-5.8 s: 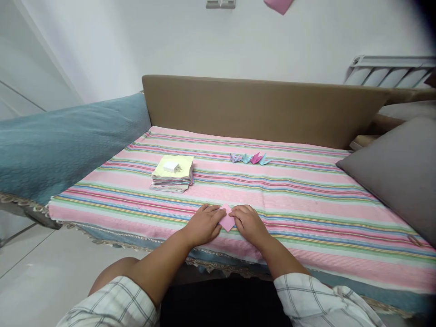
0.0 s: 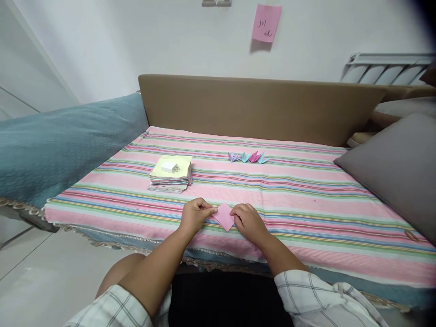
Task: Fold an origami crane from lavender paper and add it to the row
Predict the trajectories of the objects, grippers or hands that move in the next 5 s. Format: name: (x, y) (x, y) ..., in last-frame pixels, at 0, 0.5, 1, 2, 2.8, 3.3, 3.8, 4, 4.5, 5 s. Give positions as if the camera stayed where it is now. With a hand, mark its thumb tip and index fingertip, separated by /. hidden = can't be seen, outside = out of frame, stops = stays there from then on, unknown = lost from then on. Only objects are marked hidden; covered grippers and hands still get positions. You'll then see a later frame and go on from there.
left hand: (219, 208)/(210, 210) (221, 215)/(228, 209) (219, 220)/(222, 210) (217, 213)/(221, 211) (215, 213)/(226, 201) (215, 214)/(226, 201) (214, 214)/(223, 202) (216, 220)/(225, 212) (204, 222)/(213, 216) (215, 215)/(222, 210)
right hand: (236, 216)/(230, 216) (236, 216)/(230, 216) (236, 216)/(227, 202) (236, 217)/(225, 210) (235, 223)/(225, 227) (238, 218)/(229, 217) (234, 218)/(224, 208) stops

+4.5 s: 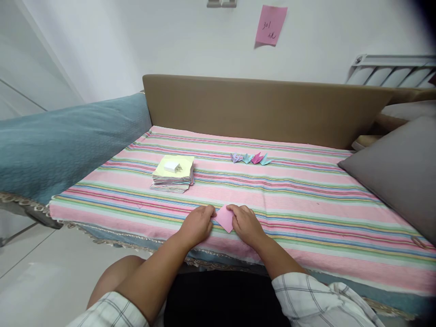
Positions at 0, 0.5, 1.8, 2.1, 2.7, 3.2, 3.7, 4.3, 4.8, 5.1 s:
left hand: (206, 222)/(214, 216) (217, 215)/(223, 210) (219, 218)/(226, 210) (213, 219)/(220, 214) (222, 226)/(224, 211) (224, 233)/(225, 210) (225, 233)/(225, 209) (220, 220)/(225, 209) stops
right hand: (235, 216)/(226, 208) (235, 217)/(226, 208) (235, 219)/(228, 207) (234, 221)/(226, 205) (233, 221)/(226, 206) (239, 224)/(229, 207) (236, 226)/(229, 211) (236, 219)/(229, 213) (231, 216)/(229, 212) (236, 216)/(229, 211)

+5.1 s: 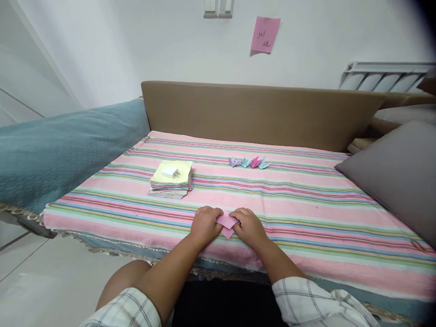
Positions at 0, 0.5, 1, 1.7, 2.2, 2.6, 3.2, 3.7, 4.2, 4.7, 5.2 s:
left hand: (219, 223)/(223, 215) (217, 221)/(221, 216) (218, 217)/(219, 216) (220, 216)/(218, 221) (221, 215)/(218, 220) (222, 218)/(218, 221) (222, 214)/(219, 218) (221, 217)/(217, 222) (222, 213)/(218, 219) (224, 225)/(221, 209) (222, 225)/(220, 209)
right hand: (235, 222)/(228, 216) (234, 221)/(228, 216) (231, 216)/(231, 218) stops

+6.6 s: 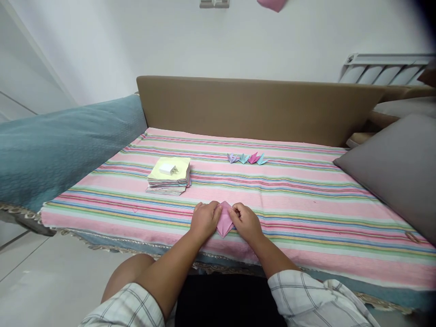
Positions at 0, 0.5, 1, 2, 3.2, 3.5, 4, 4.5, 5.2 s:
pinkish lavender origami paper: (224, 220) (225, 222) (225, 218) (221, 223) (215, 224) (214, 224) (215, 223) stops
left hand: (221, 207)/(219, 211) (222, 214)/(221, 200) (221, 207)/(219, 205) (216, 213)/(215, 203) (209, 218)/(207, 225) (208, 220)/(208, 225) (211, 221)/(211, 226) (212, 219)/(213, 222) (214, 223)/(219, 229)
right hand: (231, 209)/(231, 213) (232, 207)/(231, 213) (231, 208)/(232, 212) (231, 219)/(227, 216) (224, 222)/(218, 220) (222, 223)/(219, 220) (222, 223)/(218, 218) (223, 222)/(218, 214) (224, 221)/(222, 222)

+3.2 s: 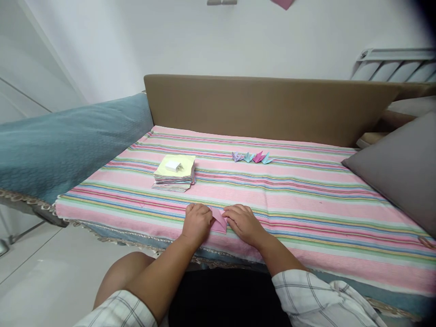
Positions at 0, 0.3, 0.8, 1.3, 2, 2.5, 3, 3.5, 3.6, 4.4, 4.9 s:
pinkish lavender origami paper: (219, 221) (218, 221) (219, 220) (219, 220) (221, 218) (221, 217) (225, 213) stops
left hand: (213, 215)/(211, 221) (212, 217)/(212, 222) (215, 218)/(214, 222) (216, 216)/(217, 219) (218, 220)/(222, 225) (228, 234)/(225, 224) (229, 225)/(227, 224) (231, 224)/(226, 214) (231, 223)/(226, 214) (230, 224)/(225, 202) (231, 227)/(226, 220)
right hand: (227, 219)/(222, 217) (225, 221)/(223, 217) (226, 220)/(222, 215) (227, 220)/(222, 211) (228, 219)/(226, 219) (232, 217)/(228, 217) (230, 213)/(229, 210) stops

